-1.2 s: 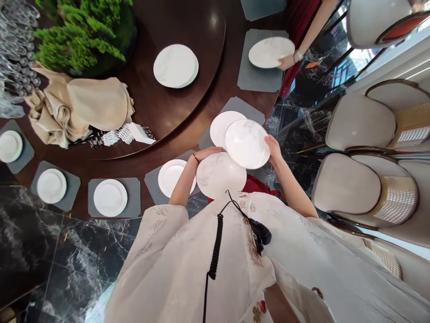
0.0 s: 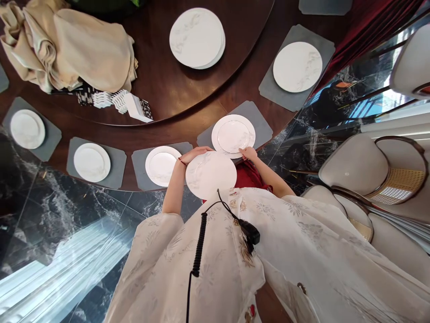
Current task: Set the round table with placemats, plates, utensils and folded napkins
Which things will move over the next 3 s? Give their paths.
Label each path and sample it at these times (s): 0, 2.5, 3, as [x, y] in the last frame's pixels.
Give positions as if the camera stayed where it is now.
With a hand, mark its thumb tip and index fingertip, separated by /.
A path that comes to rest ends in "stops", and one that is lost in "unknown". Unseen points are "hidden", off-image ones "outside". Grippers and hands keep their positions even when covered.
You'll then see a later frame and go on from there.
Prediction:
small white plate: hidden [288, 92] [265, 85]
stack of small white plates: [211, 175] [271, 125] [269, 130]
left hand: [209, 153]/[214, 154] [265, 101]/[265, 105] [260, 115]/[254, 114]
right hand: [238, 150]/[241, 154] [304, 72]/[302, 76] [271, 102]/[275, 97]

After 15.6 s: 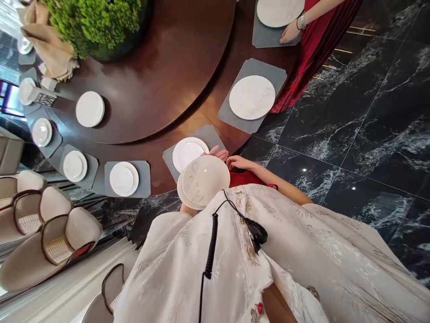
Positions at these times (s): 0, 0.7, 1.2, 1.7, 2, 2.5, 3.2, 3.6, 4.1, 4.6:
small white plate: hidden [203, 174] [201, 158] [206, 140] [205, 142] [204, 143] [207, 142] [209, 142] [124, 201] [124, 201]
stack of small white plates: [204, 182] [192, 189] [183, 195] [191, 210] [196, 210] [193, 196] [192, 191] [194, 190] [202, 172] [239, 148]
right hand: [226, 168]/[227, 167] [223, 178]/[225, 172] [245, 131]/[246, 133] [226, 115]/[230, 114] [223, 120]/[223, 116] [231, 140]/[233, 132] [235, 134]/[236, 125] [239, 132]/[241, 129] [224, 147]/[225, 148] [278, 141]/[275, 142]

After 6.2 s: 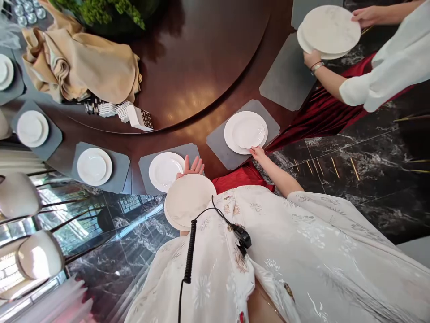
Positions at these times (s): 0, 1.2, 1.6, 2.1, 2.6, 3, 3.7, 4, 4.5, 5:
small white plate: [248, 133] [231, 145] [204, 154] [145, 175] stops
small white plate: hidden hidden hidden [204, 208] [221, 186] [239, 169] [249, 132] [237, 146] [227, 149] [216, 153]
small white plate: hidden hidden hidden hidden [203, 196] [218, 179] [208, 192] [196, 203] [205, 209] [215, 218]
stack of small white plates: [190, 202] [194, 213] [194, 215] [202, 211] hidden hidden hidden hidden hidden hidden
left hand: [186, 172]/[188, 152] [184, 182]/[186, 164] [183, 188]/[185, 167] [198, 176]/[204, 163] [214, 157]/[227, 148] [237, 145]/[250, 139] [202, 156]/[213, 152] [185, 169]/[196, 165] [181, 182]/[188, 174] [185, 197]/[189, 187]
right hand: [247, 144]/[252, 144] [245, 137]/[246, 134] unknown

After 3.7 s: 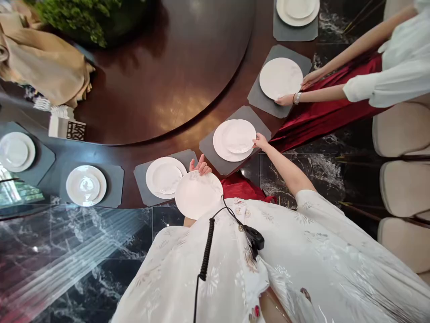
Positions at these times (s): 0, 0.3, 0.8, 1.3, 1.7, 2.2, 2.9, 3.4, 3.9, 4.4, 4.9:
small white plate: [239, 136] [226, 149] [217, 152] [207, 157] [206, 153] [211, 148] [211, 153] [206, 165] stops
small white plate: [199, 195] [188, 206] [196, 213] [206, 219] [205, 219] [200, 214] [194, 199] [228, 153] [255, 115] [245, 116] [251, 116]
left hand: [193, 159]/[204, 156] [175, 172]/[187, 168] [172, 186]/[180, 179] [176, 200]/[180, 191] [176, 198]/[181, 189] [173, 190]/[179, 182] [173, 166]/[182, 161] [202, 148]/[210, 148] [211, 163]/[212, 160] [216, 163]/[216, 160] [218, 165]/[218, 162]
right hand: [251, 141]/[251, 136] [237, 148]/[235, 144] [217, 162]/[213, 154] [211, 172]/[215, 171] [219, 148]/[221, 145] [223, 144]/[228, 136] [211, 149]/[214, 147] [238, 146]/[238, 147] [252, 125]/[254, 125] [246, 127]/[249, 128] [249, 126]/[251, 132]

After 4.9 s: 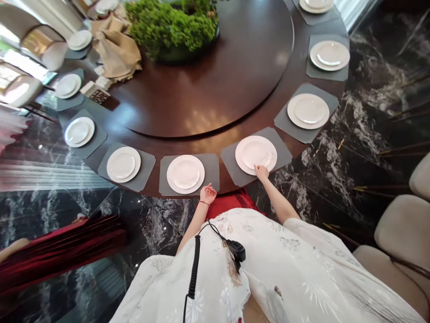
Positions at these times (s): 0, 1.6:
small white plate: [257, 155] [224, 186]
left hand: [209, 186]/[210, 184] [195, 178]/[196, 177]

